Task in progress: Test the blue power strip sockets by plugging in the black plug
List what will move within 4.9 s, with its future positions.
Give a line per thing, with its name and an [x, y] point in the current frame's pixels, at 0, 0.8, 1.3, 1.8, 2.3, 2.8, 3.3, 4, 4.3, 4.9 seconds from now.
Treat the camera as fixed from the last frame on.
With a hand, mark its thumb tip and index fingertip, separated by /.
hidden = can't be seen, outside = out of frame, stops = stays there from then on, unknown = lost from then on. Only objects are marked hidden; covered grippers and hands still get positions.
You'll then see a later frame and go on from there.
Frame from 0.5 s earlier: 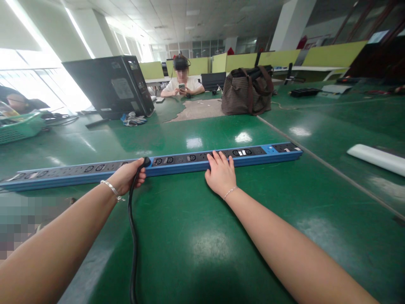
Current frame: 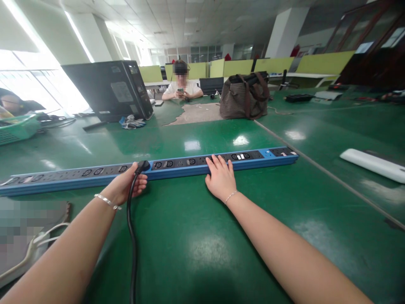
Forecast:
black plug with cable: [145, 165] [145, 165] [145, 165] [145, 165] [146, 165] [147, 165] [146, 165] [143, 158] [144, 153] [184, 157]
left hand: [138, 166]/[145, 176] [136, 173]/[137, 167] [137, 172]/[140, 168] [137, 173]/[139, 167] stops
right hand: [209, 174]/[206, 159] [191, 180]/[183, 168] [190, 185]/[177, 172] [161, 171]/[157, 177] [141, 167]/[136, 176] [142, 167]/[135, 174] [143, 165]/[138, 174] [135, 161]/[132, 174] [140, 155]/[133, 168] [186, 155]/[183, 161]

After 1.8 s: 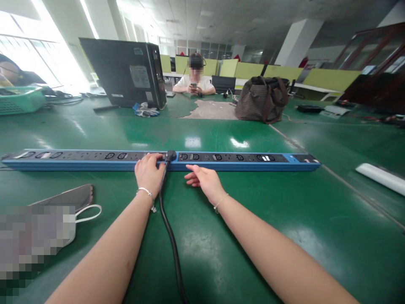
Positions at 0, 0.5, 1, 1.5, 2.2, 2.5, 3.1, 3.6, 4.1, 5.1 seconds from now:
black plug with cable: [170, 155] [171, 155] [172, 155] [170, 155] [170, 148] [175, 143] [212, 152] [210, 152] [208, 154] [207, 157]
left hand: [163, 162]/[164, 157] [161, 164]/[165, 157] [161, 164]/[166, 157] [162, 163]/[165, 157] [162, 164]/[165, 158] [161, 165]/[165, 158] [161, 164]/[166, 156] [161, 165]/[167, 156] [161, 165]/[166, 156] [173, 169]/[177, 159]
right hand: [192, 163]/[184, 168] [168, 157]/[164, 165] [169, 157]/[163, 163] [169, 155]/[164, 164] [165, 149]/[161, 162] [173, 144]/[167, 156] [216, 150]/[216, 156] [213, 150]/[212, 156] [208, 153]/[205, 158] [208, 155]/[205, 163]

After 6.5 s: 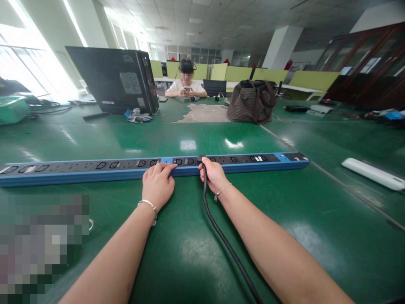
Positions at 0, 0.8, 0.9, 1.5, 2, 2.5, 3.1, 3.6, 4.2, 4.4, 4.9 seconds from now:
black plug with cable: [200, 160] [244, 140] [253, 146] [244, 157] [244, 158] [245, 158] [246, 158] [284, 143] [278, 154] stops
right hand: [203, 159]/[200, 168] [249, 137]/[247, 146] [258, 144]/[257, 152] [248, 155]/[249, 163] [249, 155]/[250, 164] [249, 156]/[250, 165] [249, 156]/[248, 165] [294, 141]/[286, 151] [282, 152]/[282, 158] stops

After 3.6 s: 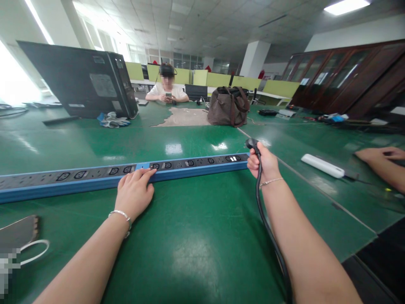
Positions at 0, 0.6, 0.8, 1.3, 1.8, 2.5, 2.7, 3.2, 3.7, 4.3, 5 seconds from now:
black plug with cable: [251, 144] [249, 154] [247, 155] [248, 155] [248, 156] [248, 156] [248, 156] [249, 157] [270, 147] [256, 155] [255, 155]
right hand: [259, 142]/[253, 151] [252, 152]/[252, 157] [252, 152]/[252, 158] [251, 153]/[252, 160] [250, 154]/[250, 160] [250, 155]/[251, 161] [251, 155]/[251, 162] [249, 154]/[250, 163] [276, 143]/[277, 152] [260, 153]/[262, 160] [259, 153]/[261, 161]

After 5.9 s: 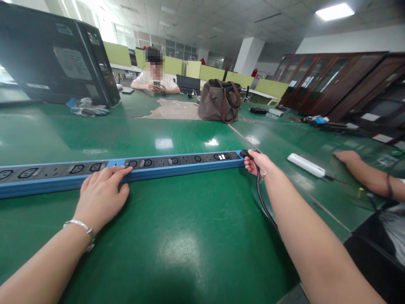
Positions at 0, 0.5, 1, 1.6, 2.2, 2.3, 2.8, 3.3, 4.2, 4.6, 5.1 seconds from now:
black plug with cable: [244, 154] [244, 154] [251, 148] [240, 153] [239, 152] [236, 154] [236, 154] [237, 155] [237, 154] [238, 142] [212, 154]
right hand: [248, 152]/[247, 159] [248, 151]/[247, 158] [260, 146]/[256, 154] [244, 151]/[243, 157] [242, 150]/[241, 157] [240, 151]/[239, 157] [240, 151]/[239, 159] [241, 151]/[239, 159] [242, 151]/[240, 158] [248, 141]/[242, 149] [216, 152]/[213, 158]

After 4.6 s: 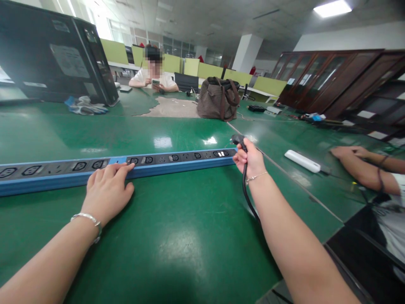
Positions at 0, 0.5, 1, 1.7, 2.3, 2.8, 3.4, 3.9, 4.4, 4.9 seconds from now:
black plug with cable: [237, 139] [211, 151] [208, 153] [209, 153] [210, 143] [184, 150] [162, 154] [160, 156] stops
right hand: [246, 138]/[240, 146] [215, 149]/[213, 154] [211, 151]/[208, 157] [211, 152]/[209, 159] [216, 142]/[212, 154] [191, 148]/[186, 157] [167, 152]/[161, 158] [163, 154]/[156, 162] [161, 152]/[156, 164] [181, 160]/[184, 171]

